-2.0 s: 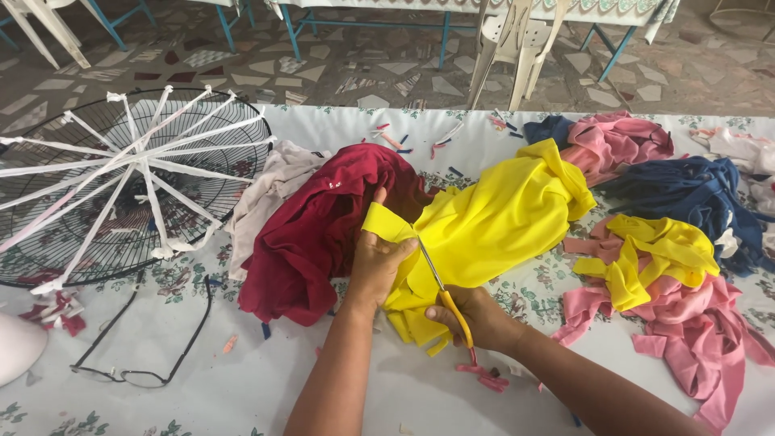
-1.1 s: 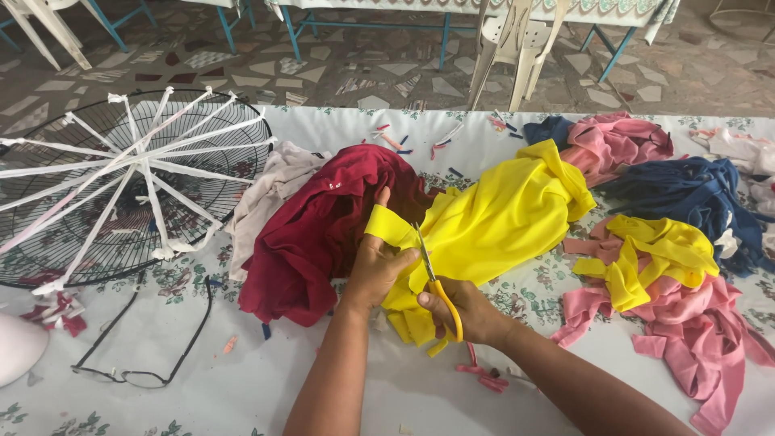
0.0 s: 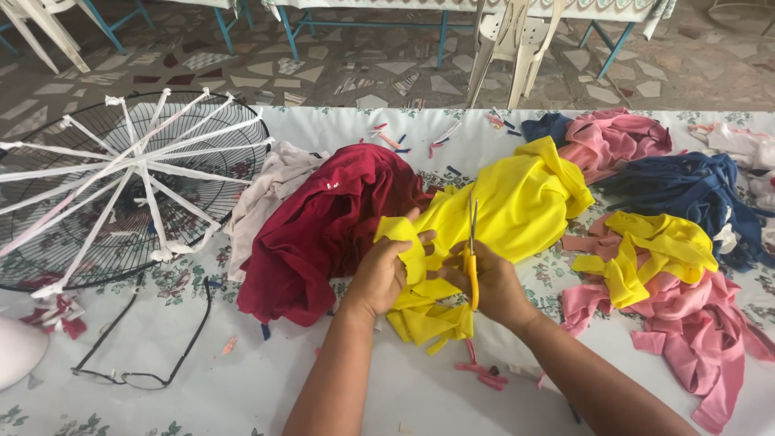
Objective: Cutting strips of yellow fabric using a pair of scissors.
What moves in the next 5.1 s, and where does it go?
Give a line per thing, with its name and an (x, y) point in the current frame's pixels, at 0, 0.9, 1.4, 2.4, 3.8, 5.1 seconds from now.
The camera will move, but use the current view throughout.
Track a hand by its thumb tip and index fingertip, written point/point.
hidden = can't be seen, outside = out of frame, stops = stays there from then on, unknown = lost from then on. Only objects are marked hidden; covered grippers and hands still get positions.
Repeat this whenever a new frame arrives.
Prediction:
yellow-handled scissors: (471, 256) (487, 254) (491, 246) (496, 274) (494, 274) (488, 278)
left hand: (410, 242)/(415, 207) (445, 258)/(448, 239) (404, 238)/(406, 255) (447, 258)/(445, 256) (445, 256)/(439, 249) (450, 266)/(450, 257)
right hand: (442, 277)/(451, 254) (452, 269)/(461, 240) (470, 267)/(472, 243) (484, 301)/(476, 264) (488, 308)/(475, 267) (484, 307)/(465, 272)

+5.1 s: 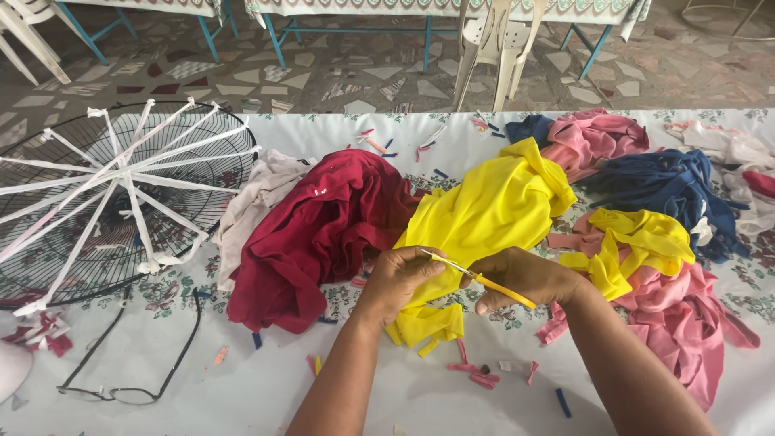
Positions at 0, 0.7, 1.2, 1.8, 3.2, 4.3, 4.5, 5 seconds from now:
yellow-handled scissors: (480, 279) (482, 246) (610, 192) (529, 210) (494, 247) (499, 271) (494, 269) (493, 277)
long yellow fabric strip: (426, 316) (431, 315) (450, 280) (467, 303) (457, 289) (452, 304) stops
left hand: (441, 268)/(441, 259) (440, 266)/(436, 241) (412, 284)/(419, 258) (420, 325)/(438, 312) (435, 273)/(448, 250) (462, 289)/(455, 267) (465, 289)/(454, 258) (459, 299)/(457, 285)
right hand: (476, 308)/(457, 273) (460, 270)/(456, 247) (575, 196)/(590, 185) (517, 228)/(531, 198) (468, 265)/(474, 244) (473, 293)/(473, 264) (470, 295)/(469, 269) (474, 300)/(472, 273)

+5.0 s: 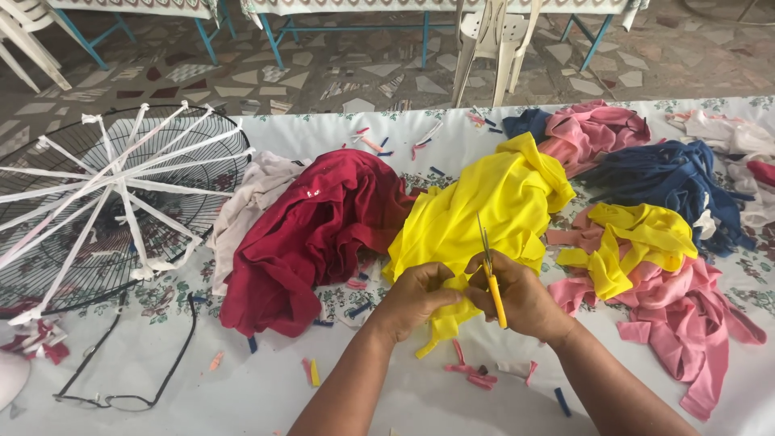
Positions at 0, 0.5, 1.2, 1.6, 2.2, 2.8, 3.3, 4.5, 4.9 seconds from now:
yellow-handled scissors: (490, 276) (498, 273) (480, 296) (479, 298) (479, 299) (482, 294) stops
left hand: (457, 299)/(455, 285) (456, 284)/(451, 278) (440, 271)/(427, 254) (440, 277)/(435, 254) (437, 281)/(435, 263) (427, 264)/(425, 248) (438, 270)/(427, 244) (438, 273)/(419, 246) (436, 273)/(418, 246)
right hand: (471, 300)/(469, 273) (477, 299)/(473, 267) (469, 327)/(461, 291) (467, 333)/(457, 295) (471, 332)/(456, 298) (477, 328)/(460, 297) (470, 325)/(457, 292) stops

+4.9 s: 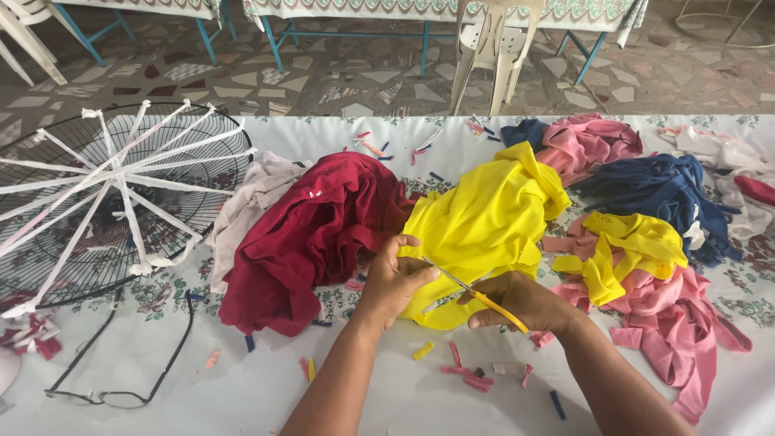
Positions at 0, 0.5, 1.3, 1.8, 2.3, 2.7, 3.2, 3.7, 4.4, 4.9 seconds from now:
yellow-handled scissors: (475, 293) (495, 261) (498, 257) (618, 212) (595, 221) (604, 227) (495, 225) (475, 200) (518, 224) (487, 212)
large yellow fabric piece: (484, 218) (484, 218) (484, 218) (482, 223) (485, 231) (482, 222) (480, 222) (481, 224) (480, 229) (478, 238)
long yellow fabric strip: (441, 309) (462, 297) (475, 298) (605, 214) (633, 242) (647, 244) (659, 259) stops
left hand: (435, 273)/(418, 246) (482, 286)/(456, 263) (454, 284)/(464, 275) (404, 263)/(377, 251) (402, 243)/(401, 243) (389, 247)/(401, 259) (424, 256)/(408, 270) (400, 242)/(405, 247) (397, 249)/(393, 248) (394, 237)/(381, 237)
right hand: (470, 321)/(455, 294) (473, 282)/(473, 259) (484, 286)/(473, 259) (594, 216)/(619, 198) (585, 234)/(607, 207) (570, 236)/(596, 230) (481, 245)/(497, 216) (462, 209)/(473, 195) (493, 238)/(507, 218) (504, 233)/(490, 225)

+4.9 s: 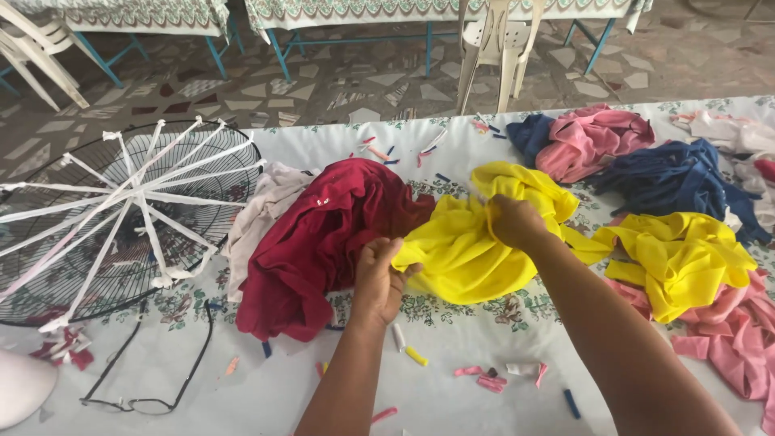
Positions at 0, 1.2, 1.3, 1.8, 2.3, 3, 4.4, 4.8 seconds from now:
yellow-handled scissors: (494, 211) (526, 226) (493, 246) (486, 247) (482, 258) (482, 268) (467, 299) (465, 294)
large yellow fabric piece: (484, 237) (498, 234) (508, 228) (509, 226) (506, 223) stops
left hand: (398, 241)/(386, 241) (432, 262)/(431, 246) (435, 266)/(432, 246) (440, 261)/(441, 252) (437, 253)/(434, 259) (456, 270)/(434, 253) (418, 257)/(400, 224) (420, 255)/(398, 219)
right hand: (512, 231)/(498, 224) (503, 241)/(515, 206) (469, 258)/(470, 244) (470, 265)/(467, 238) (475, 271)/(465, 239) (497, 276)/(470, 249) (456, 311)/(466, 328) (449, 314)/(460, 323)

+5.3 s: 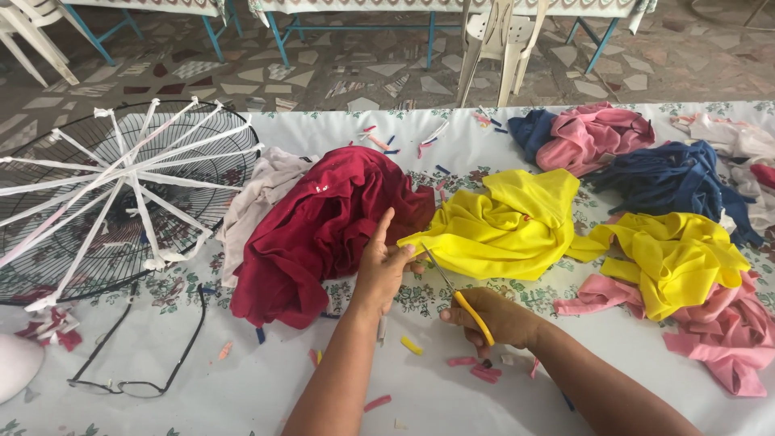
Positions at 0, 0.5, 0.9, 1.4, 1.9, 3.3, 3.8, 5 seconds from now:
yellow-handled scissors: (458, 296) (457, 298) (453, 297) (451, 292) (452, 292) (454, 293) (459, 300) (618, 206)
left hand: (412, 250)/(391, 211) (416, 251)/(390, 225) (417, 256)/(395, 231) (426, 263)/(411, 239) (425, 262)/(410, 240) (426, 264)/(411, 242) (413, 256)/(414, 260) (398, 228)/(403, 226)
right hand: (442, 317)/(463, 329) (442, 317)/(459, 333) (439, 316)/(453, 333) (437, 304)/(448, 325) (440, 298)/(459, 323) (438, 303)/(460, 327) (445, 314)/(472, 341) (582, 211)/(589, 211)

